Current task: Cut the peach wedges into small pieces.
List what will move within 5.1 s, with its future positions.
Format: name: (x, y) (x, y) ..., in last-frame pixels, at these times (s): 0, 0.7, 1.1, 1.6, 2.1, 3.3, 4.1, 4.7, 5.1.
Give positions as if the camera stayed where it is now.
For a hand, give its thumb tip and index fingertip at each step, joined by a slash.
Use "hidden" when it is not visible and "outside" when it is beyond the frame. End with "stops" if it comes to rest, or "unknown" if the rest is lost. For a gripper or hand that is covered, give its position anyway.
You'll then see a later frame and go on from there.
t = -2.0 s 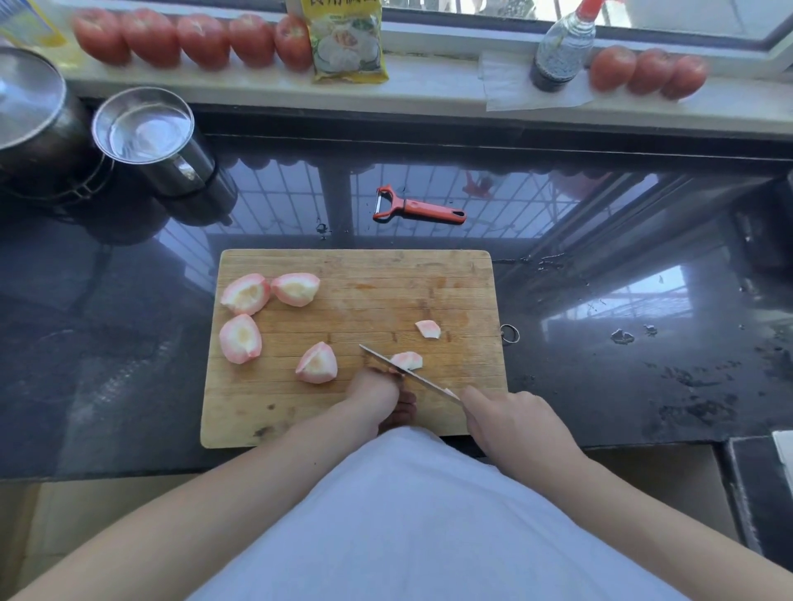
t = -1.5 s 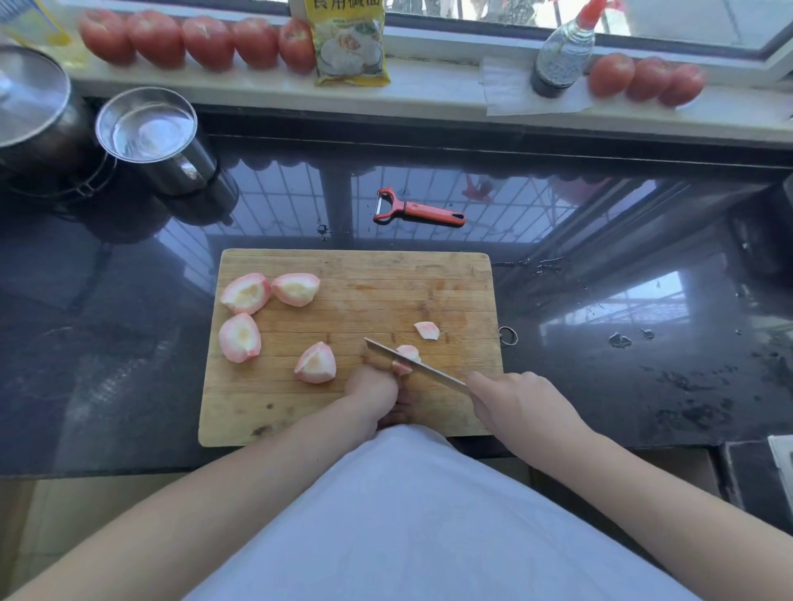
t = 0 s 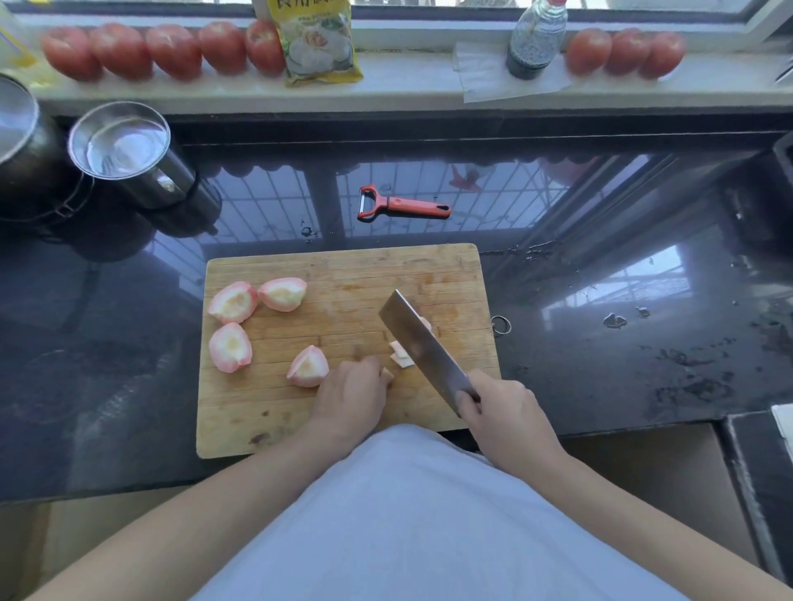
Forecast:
cleaver with wooden handle: (428, 351) (406, 376) (401, 375) (406, 374) (413, 376) (406, 385) (457, 359) (454, 382) (433, 396)
small cut peach pieces: (404, 351) (404, 351) (404, 351) (404, 351) (404, 351) (404, 351) (455, 337) (441, 338) (441, 333)
left hand: (384, 367)/(376, 382) (381, 369)/(376, 383) (371, 382)/(381, 376) (382, 372)/(377, 385) (381, 370)/(378, 387) (378, 375)/(385, 381) (348, 352)/(367, 341) (423, 388)/(443, 357) (317, 312)/(349, 300)
right hand: (468, 391)/(485, 406) (471, 443)/(471, 429) (470, 448)/(463, 423) (454, 416)/(460, 424) (458, 419)/(463, 428) (451, 424)/(457, 428) (529, 388)/(504, 365) (501, 388)/(482, 390) (498, 423)/(490, 413)

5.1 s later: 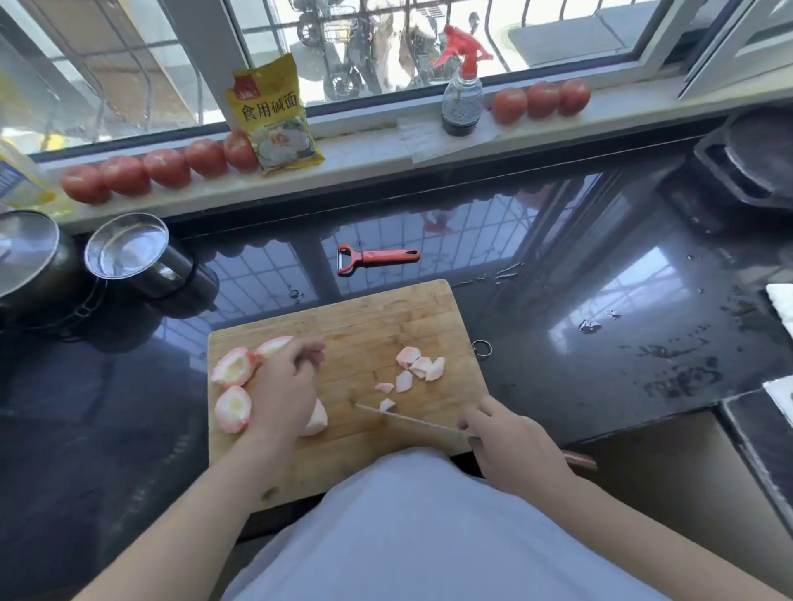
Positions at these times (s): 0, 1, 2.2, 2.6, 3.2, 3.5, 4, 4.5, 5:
cleaver with wooden handle: (424, 424) (399, 386) (401, 385) (401, 392) (393, 404) (401, 393) (408, 387) (403, 390) (385, 379)
peach wedge: (315, 418) (363, 413) (369, 407) (366, 413) (370, 412) (366, 401) (378, 399) stops
left hand: (302, 362)/(329, 347) (360, 406)/(355, 399) (365, 414)/(359, 398) (369, 416)/(358, 409) (364, 416)/(354, 417) (355, 392)/(348, 389) (368, 400)/(363, 404) (370, 386)/(359, 391) (372, 387)/(359, 391)
right hand: (488, 440)/(479, 432) (442, 422)/(450, 436) (446, 416)/(452, 434) (445, 424)/(454, 440) (439, 432)/(448, 440) (442, 424)/(452, 436) (447, 420)/(454, 435) (450, 423)/(457, 434) (445, 439)/(433, 426)

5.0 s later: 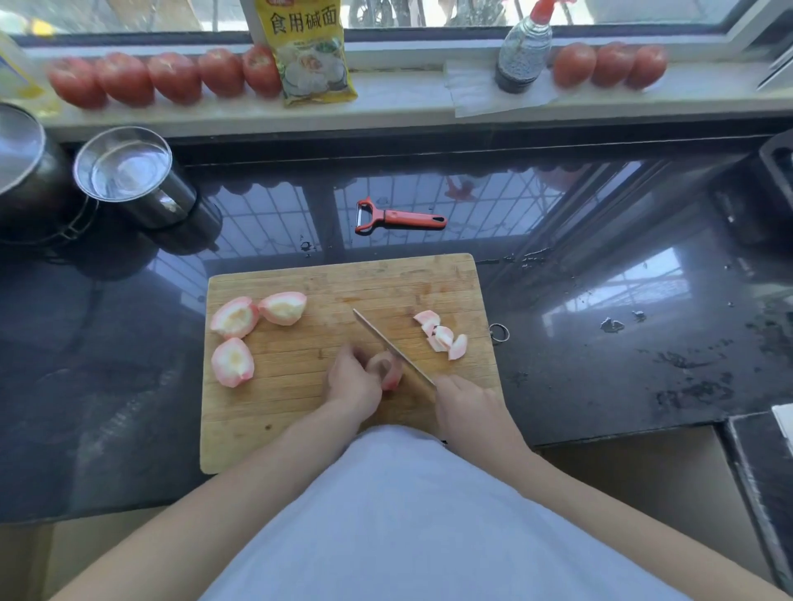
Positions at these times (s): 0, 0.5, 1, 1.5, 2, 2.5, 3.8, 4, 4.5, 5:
cleaver with wooden handle: (399, 353) (416, 370) (407, 358) (416, 374) (416, 360) (427, 383) (391, 357) (419, 369) (428, 390) (391, 358)
right hand: (454, 423)/(446, 410) (474, 435)/(472, 428) (451, 406)/(448, 410) (471, 415)/(466, 418) (464, 406)/(472, 420) (479, 424)/(483, 432) (439, 399)/(436, 407) (464, 415)/(469, 428) (479, 432)/(484, 443) (439, 399)/(435, 407)

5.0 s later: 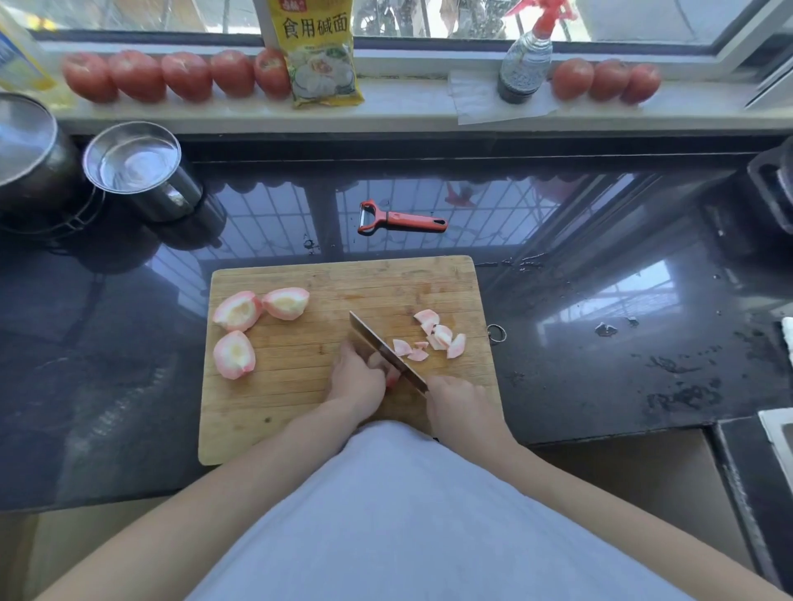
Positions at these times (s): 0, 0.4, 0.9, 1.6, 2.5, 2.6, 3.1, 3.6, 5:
cleaver with wooden handle: (392, 354) (417, 377) (405, 373) (431, 359) (422, 363) (416, 369) (419, 376) stops
left hand: (381, 362)/(364, 353) (381, 365)/(369, 362) (381, 364)/(368, 357) (378, 387)/(386, 381) (395, 369)/(374, 388) (395, 367)/(376, 385) (393, 363)/(378, 382) (393, 361)/(376, 382) (391, 373)/(374, 383)
right hand: (438, 395)/(434, 403) (462, 417)/(470, 428) (456, 415)/(457, 420) (462, 400)/(469, 418) (457, 407)/(469, 425) (455, 409)/(470, 425) (459, 420)/(468, 429) (460, 416)/(472, 431) (467, 424)/(480, 434)

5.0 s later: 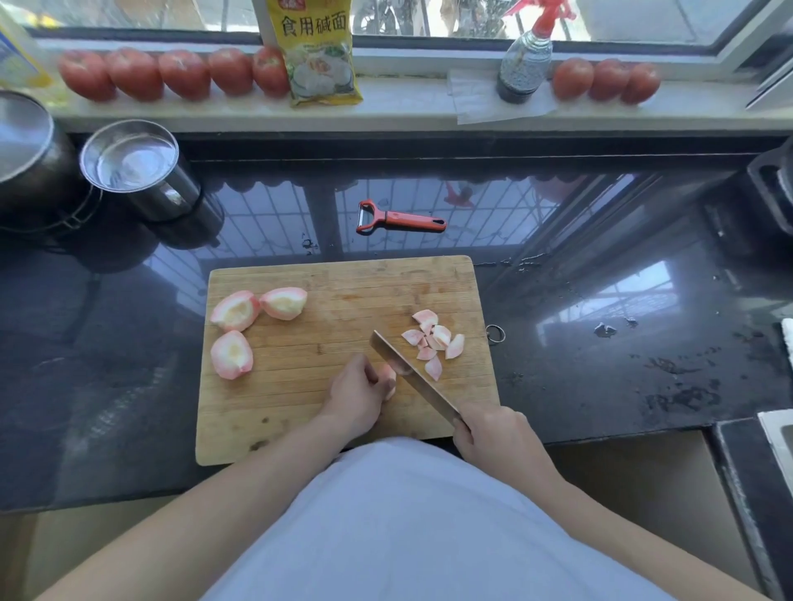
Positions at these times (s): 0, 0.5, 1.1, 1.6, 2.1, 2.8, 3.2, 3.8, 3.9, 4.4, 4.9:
cleaver with wooden handle: (418, 379) (390, 358) (417, 384) (393, 355) (415, 388) (411, 389) (412, 392) (410, 388) (413, 389) (418, 398) (405, 364)
right hand: (464, 425)/(477, 435) (434, 397)/(435, 404) (465, 432)/(478, 438) (434, 398)/(439, 412) (464, 433)/(474, 441) (460, 427)/(470, 440) (462, 428)/(470, 442) (462, 431)/(472, 443) (461, 428)/(467, 437) (475, 447)/(486, 450) (446, 404)/(451, 418)

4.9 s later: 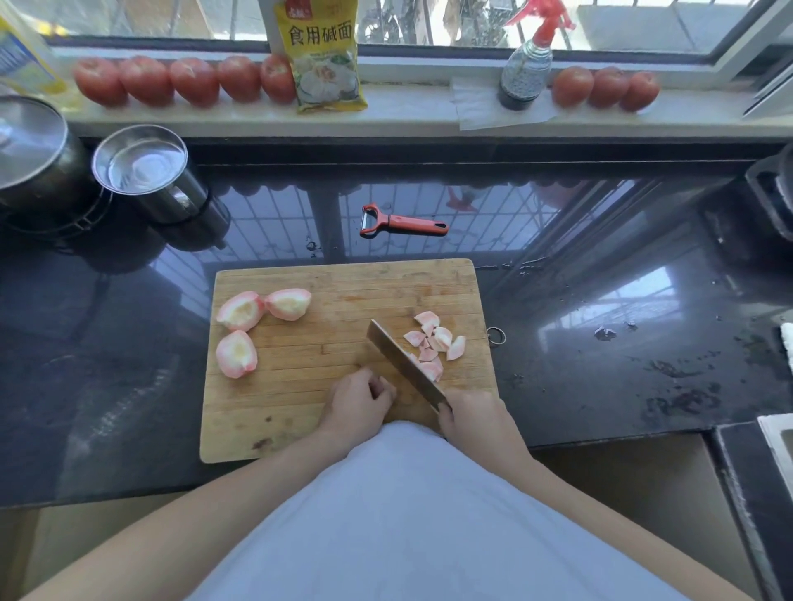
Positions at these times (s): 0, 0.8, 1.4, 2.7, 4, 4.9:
cleaver with wooden handle: (408, 364) (417, 382) (406, 365) (411, 378) (409, 385) (415, 391)
left hand: (387, 383)/(380, 396) (388, 367)/(378, 385) (387, 372)/(381, 383) (386, 373)/(377, 385) (382, 386)/(385, 406) (384, 382)/(383, 405)
right hand: (448, 404)/(452, 417) (459, 425)/(474, 441) (444, 405)/(452, 420) (453, 414)/(462, 423) (451, 422)/(463, 432) (463, 427)/(472, 440)

